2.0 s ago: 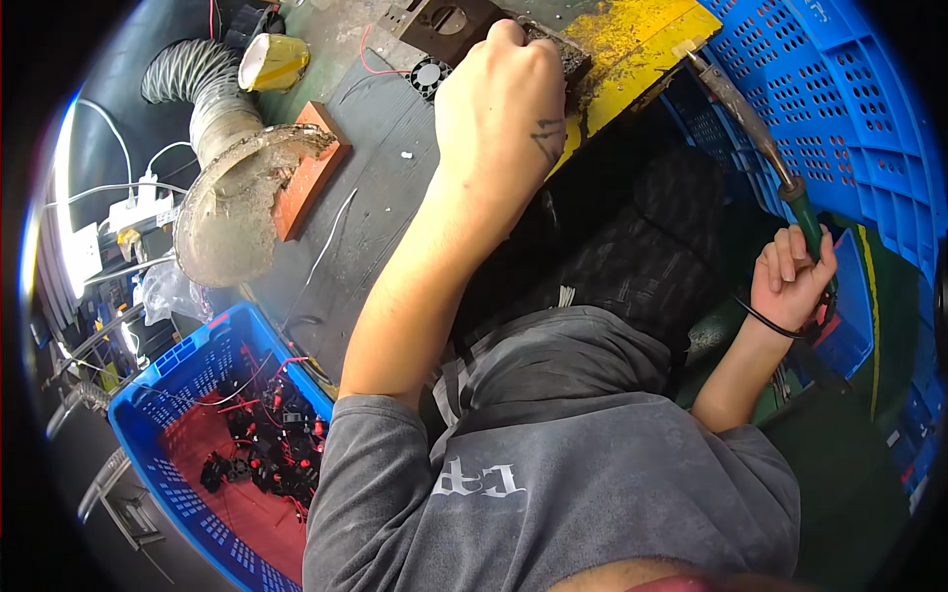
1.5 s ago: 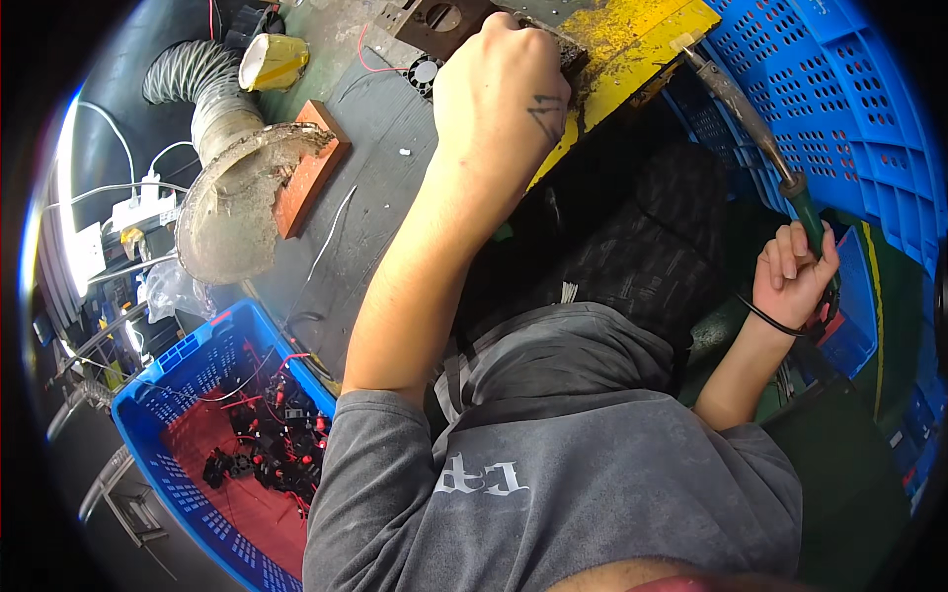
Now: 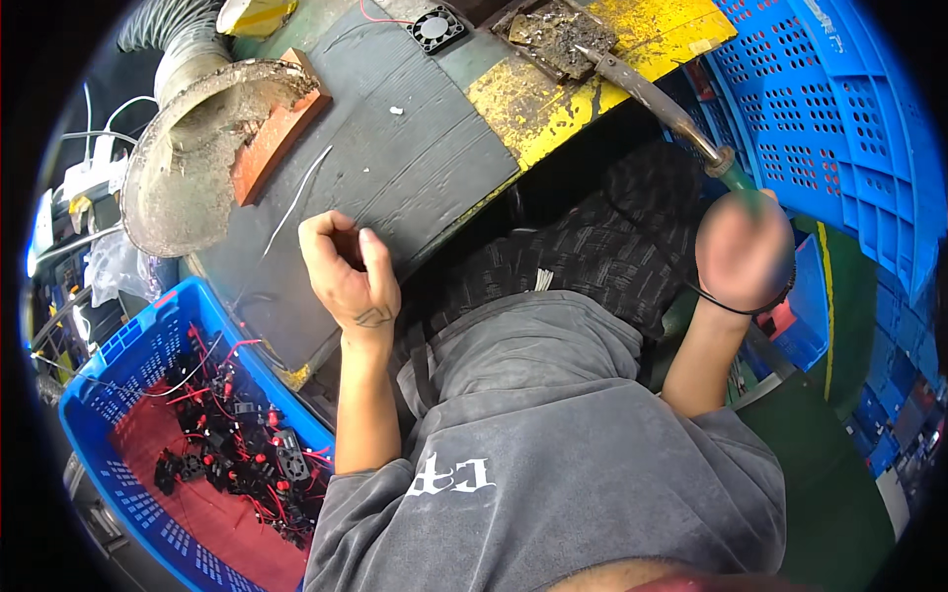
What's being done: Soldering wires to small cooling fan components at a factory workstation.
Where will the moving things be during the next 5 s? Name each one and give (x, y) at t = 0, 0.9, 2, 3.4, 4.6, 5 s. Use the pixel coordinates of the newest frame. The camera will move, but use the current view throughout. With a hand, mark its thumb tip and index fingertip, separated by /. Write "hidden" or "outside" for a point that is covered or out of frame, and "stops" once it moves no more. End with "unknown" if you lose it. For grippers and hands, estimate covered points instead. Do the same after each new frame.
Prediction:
green-handled soldering iron: (702, 145) (715, 152) (692, 172) stops
left hand: (361, 230)/(351, 227) (361, 231)/(362, 225) (634, 333)/(628, 303) (760, 349)/(748, 340) (767, 334)/(764, 329) (749, 340)/(761, 333)
right hand: (776, 204)/(763, 202) (793, 240)/(778, 210) (725, 272)/(724, 260) (746, 299)/(723, 265) (699, 240)/(708, 243) (689, 243)/(702, 243)

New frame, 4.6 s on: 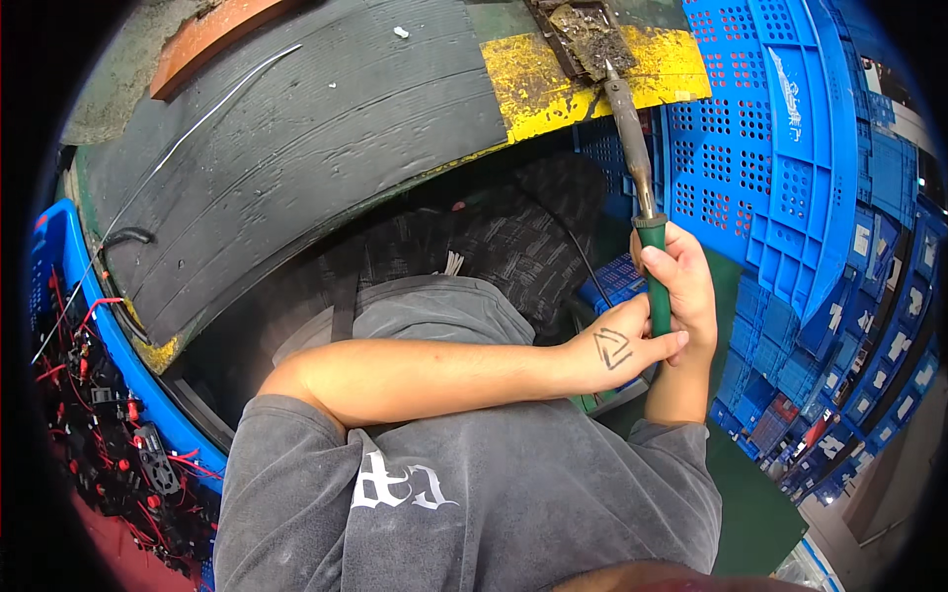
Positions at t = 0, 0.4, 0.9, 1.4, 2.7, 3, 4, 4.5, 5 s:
green-handled soldering iron: (644, 195) (642, 194) (644, 197) (642, 192) (652, 226) (645, 222) (574, 127) (443, 63) (435, 74)
left hand: (686, 336)/(679, 332) (668, 341)/(675, 336) (668, 339)/(676, 332) (671, 332)/(681, 349) (665, 367)/(673, 392) (660, 374)/(654, 377) (605, 433)/(613, 369) (193, 353)/(193, 334) (89, 297)/(73, 311)
right hand: (644, 249)/(642, 253) (633, 249)/(639, 252) (639, 247)/(646, 264) (640, 240)/(640, 260) (666, 280)/(644, 324) (670, 287)/(634, 306) (643, 264)/(630, 199) (551, 99)/(530, 75) (540, 114)/(521, 84)

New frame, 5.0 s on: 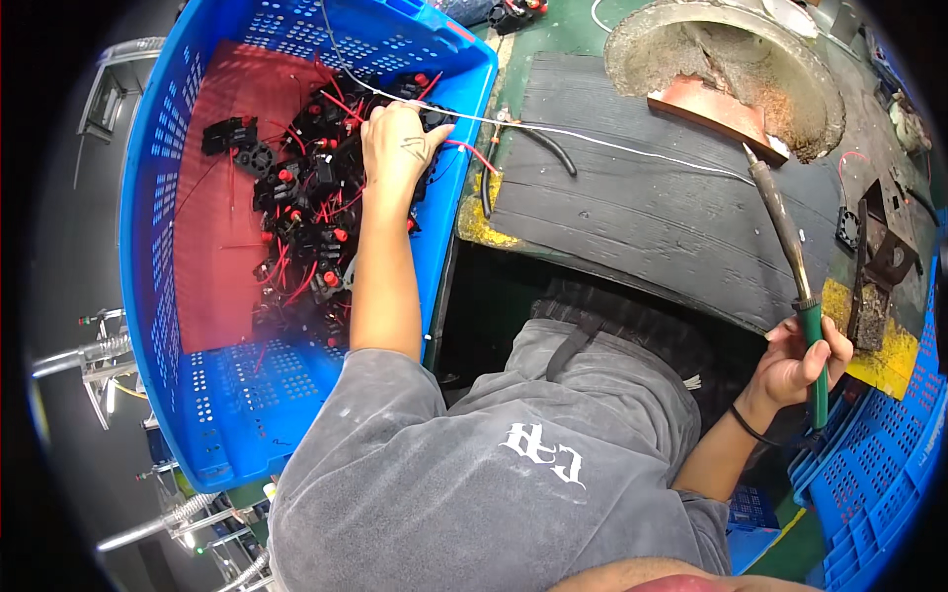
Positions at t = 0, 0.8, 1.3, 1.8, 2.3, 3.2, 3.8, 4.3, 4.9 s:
green-handled soldering iron: (800, 275) (808, 282) (848, 396) (841, 414) (841, 414) (847, 411) (840, 419) (837, 412) (837, 422)
black fan assembly with red wires: hidden (290, 113) (683, 165) (705, 210) (702, 209) (702, 209) (714, 222) (694, 200) (715, 152)
long silver solder wire: (518, 126) (518, 126) (518, 126) (518, 126) (511, 126) (454, 192) stops
left hand: (448, 127)/(420, 115) (312, 105)/(274, 120) (656, 135)/(652, 129) (690, 172)/(687, 156) (624, 136)/(614, 132) (589, 193)/(593, 150) (725, 202)/(701, 188) (694, 161)/(684, 152) (714, 114)/(700, 98)
right hand: (827, 346)/(829, 320) (835, 357)/(833, 327) (835, 487)/(845, 450) (825, 499)/(835, 465) (824, 500)/(834, 465) (833, 498)/(841, 464) (827, 504)/(832, 472) (828, 496)/(833, 461) (822, 504)/(829, 472)

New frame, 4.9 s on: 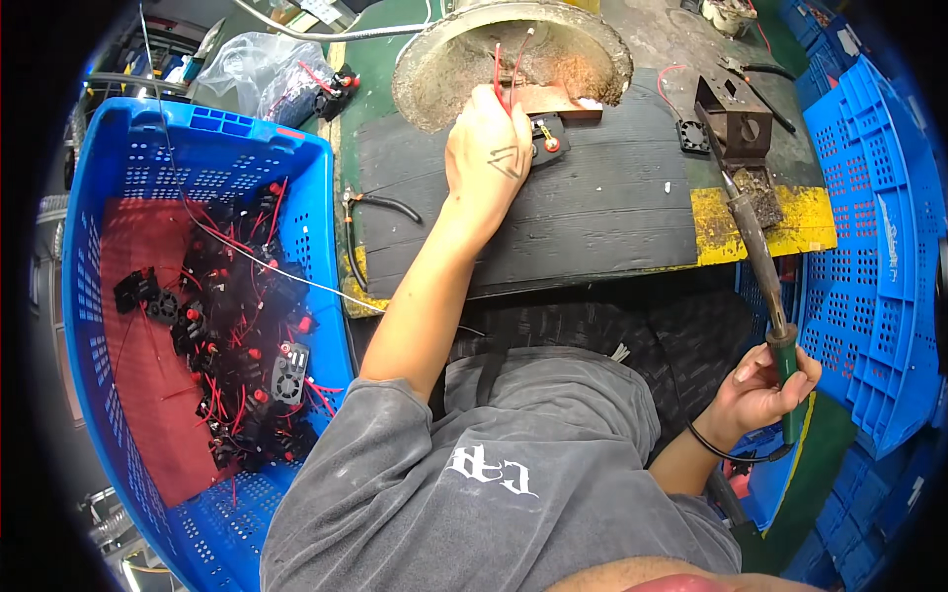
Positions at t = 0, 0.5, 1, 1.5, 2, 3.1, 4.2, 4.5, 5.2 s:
green-handled soldering iron: (775, 303) (775, 302) (763, 300) (759, 294) (753, 284) (742, 244) (671, 184) (676, 180) (698, 171)
long silver solder wire: (308, 283) (308, 283) (308, 283) (308, 283) (308, 283) (364, 248) (390, 153) (395, 152) (382, 140)
left hand: (519, 108)/(503, 101) (514, 163)/(522, 104) (508, 152)/(526, 107) (503, 151)/(528, 111) (502, 153)/(523, 101) (426, 250)/(430, 231) (455, 151)/(449, 136) (456, 155)/(453, 134) (470, 141)/(465, 124)
right hand: (806, 378)/(796, 348) (807, 377)/(796, 346) (801, 371)/(787, 343) (800, 365)/(784, 336) (795, 355)/(781, 324) (792, 306)/(775, 280) (735, 212)/(717, 196) (739, 206)/(723, 193) (767, 202)/(729, 182)

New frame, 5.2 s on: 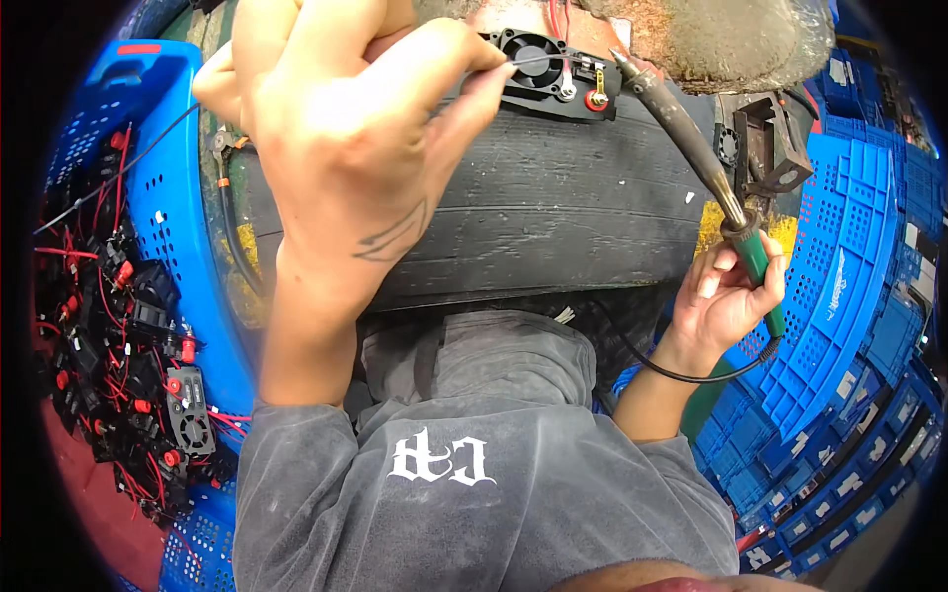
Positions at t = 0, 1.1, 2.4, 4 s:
long silver solder wire: (341, 74) (323, 87) (322, 90) (333, 87)
left hand: (488, 81)/(505, 54) (519, 123)/(507, 91) (540, 124)/(532, 82) (543, 109)/(544, 69)
right hand: (784, 268)/(757, 231) (785, 254)/(756, 221) (797, 260)/(768, 228) (802, 254)/(767, 220)

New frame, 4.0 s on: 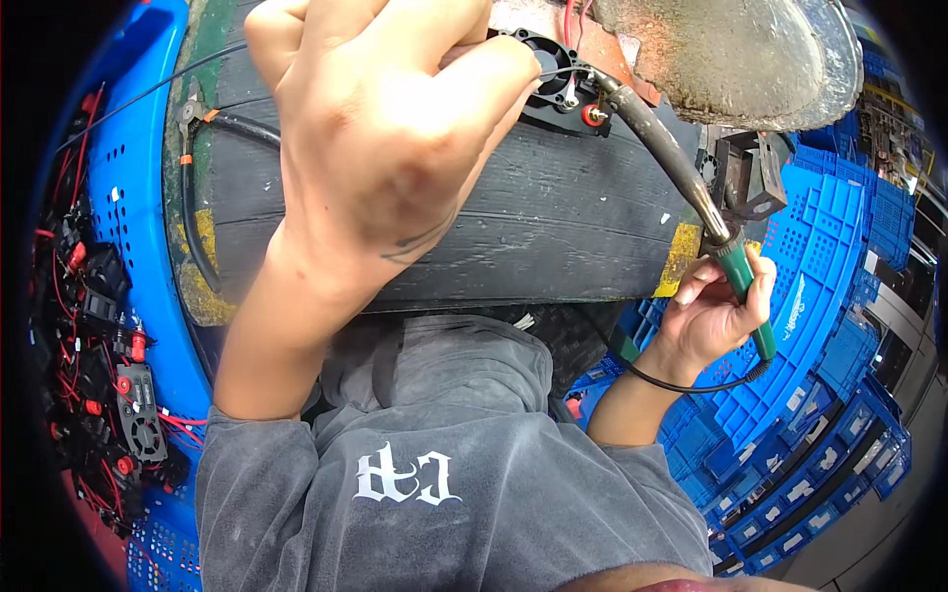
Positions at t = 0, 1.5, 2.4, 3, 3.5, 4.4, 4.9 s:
green-handled soldering iron: (709, 216) (722, 231) (720, 218) (720, 217) (719, 215) (725, 215) (736, 225)
long silver solder wire: (348, 52) (349, 50) (358, 52) (360, 53) (356, 53) (350, 53) (369, 49)
left hand: (558, 118)/(571, 77) (538, 98)/(557, 59) (549, 134)/(560, 91) (555, 130)/(564, 90) (551, 127)/(562, 82) (536, 91)/(555, 51) (528, 98)/(564, 71)
right hand: (774, 282)/(744, 247) (783, 299)/(755, 267) (792, 283)/(761, 251) unknown

